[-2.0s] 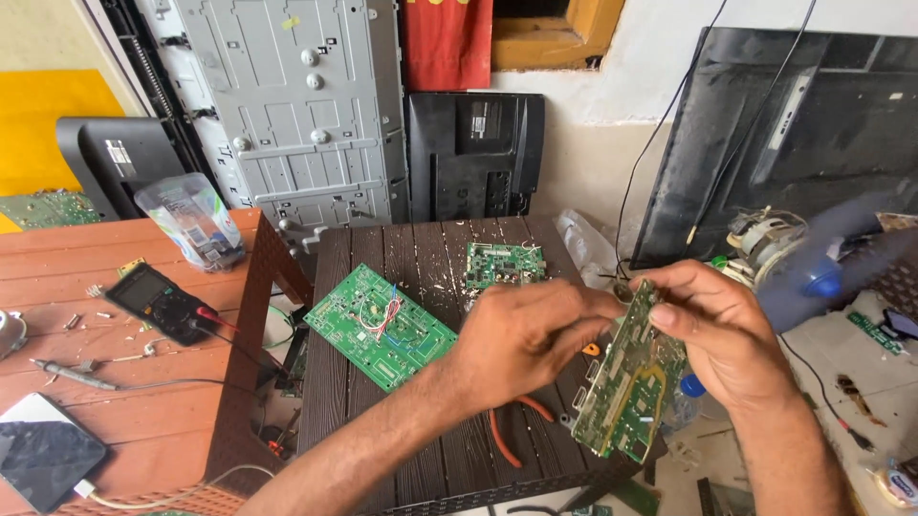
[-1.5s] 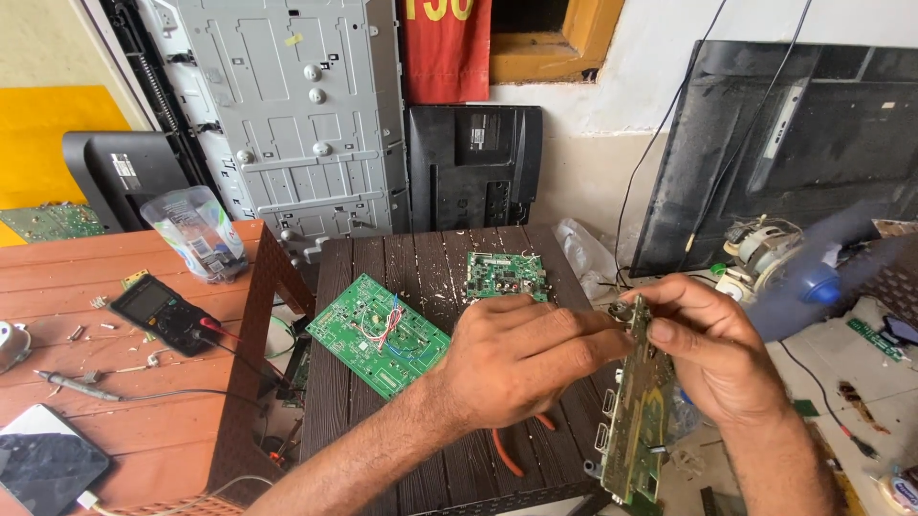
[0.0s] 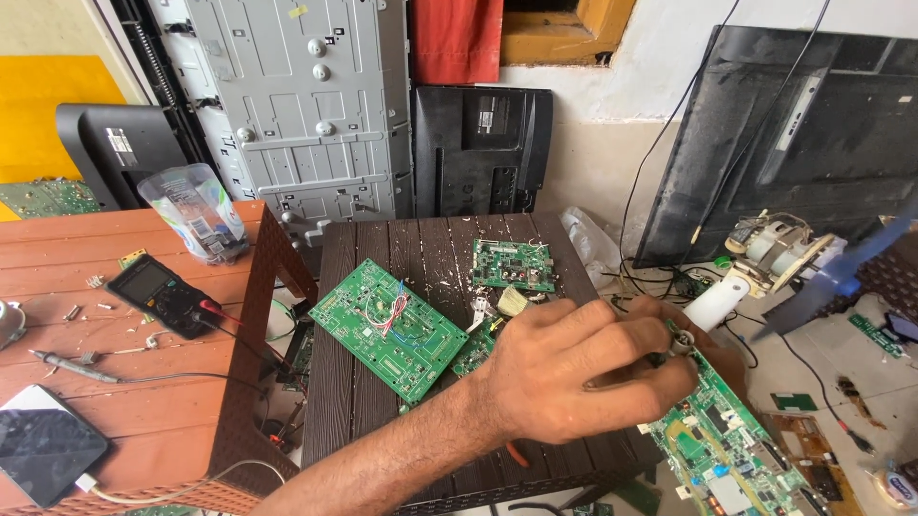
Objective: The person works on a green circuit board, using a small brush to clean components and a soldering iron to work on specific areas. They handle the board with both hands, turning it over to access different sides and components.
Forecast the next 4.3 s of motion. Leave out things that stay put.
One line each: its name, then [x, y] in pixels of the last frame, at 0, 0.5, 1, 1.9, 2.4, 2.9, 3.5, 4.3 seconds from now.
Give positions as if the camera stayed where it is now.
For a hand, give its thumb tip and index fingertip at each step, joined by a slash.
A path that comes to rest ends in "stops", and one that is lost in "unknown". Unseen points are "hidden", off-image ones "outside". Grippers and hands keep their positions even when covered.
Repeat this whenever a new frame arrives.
green circuit board with yellow outline: [724, 437] [726, 431] [699, 419] [596, 364] [534, 336] [505, 300] [440, 330] [360, 413]
left hand: [665, 330]/[682, 368] [663, 340]/[677, 364] [660, 367]/[624, 330] [577, 307]/[571, 301] [515, 283]/[516, 282] [496, 261]/[492, 249] [436, 279]/[438, 267] [382, 381]/[396, 370]
right hand: [660, 324]/[626, 312] [663, 337]/[630, 335] [663, 333]/[631, 324] [601, 297]/[595, 280] [539, 278]/[537, 268] [514, 243]/[514, 234] [500, 252]/[483, 261] [518, 317]/[519, 314]

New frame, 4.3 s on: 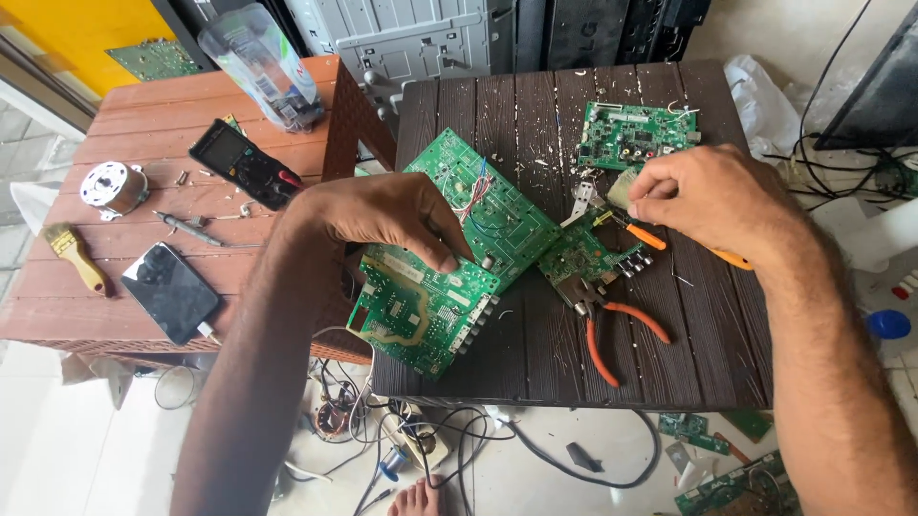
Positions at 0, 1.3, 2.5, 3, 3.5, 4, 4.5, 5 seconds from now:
green circuit board with yellow outline: [425, 304] [484, 304] [479, 303] [482, 296] [483, 301] [509, 295] [491, 300] [486, 298]
left hand: [449, 273]/[468, 262] [518, 251]/[535, 244] [487, 222]/[502, 203] [469, 168]/[459, 146] [444, 161]/[446, 147] [455, 150]/[461, 147] [473, 148]/[472, 150] [463, 144]/[468, 141]
right hand: [632, 208]/[633, 203] [550, 246]/[542, 252] [541, 260]/[542, 256] [537, 248]/[539, 246] [523, 252]/[525, 250] [552, 243]/[549, 232] [535, 250]/[535, 240] [533, 249]/[531, 241]

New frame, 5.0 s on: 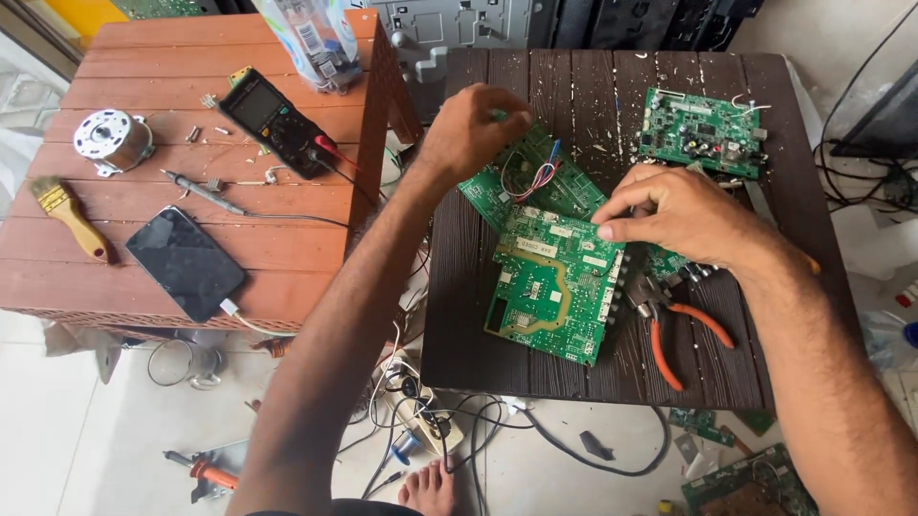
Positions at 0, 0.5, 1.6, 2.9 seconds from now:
left hand: [533, 116]/[534, 113] [526, 109]/[528, 109] [609, 50]/[600, 79] [787, 254]/[760, 263]
right hand: [603, 235]/[598, 226] [619, 209]/[607, 202] [806, 235]/[817, 215] [737, 257]/[745, 273]

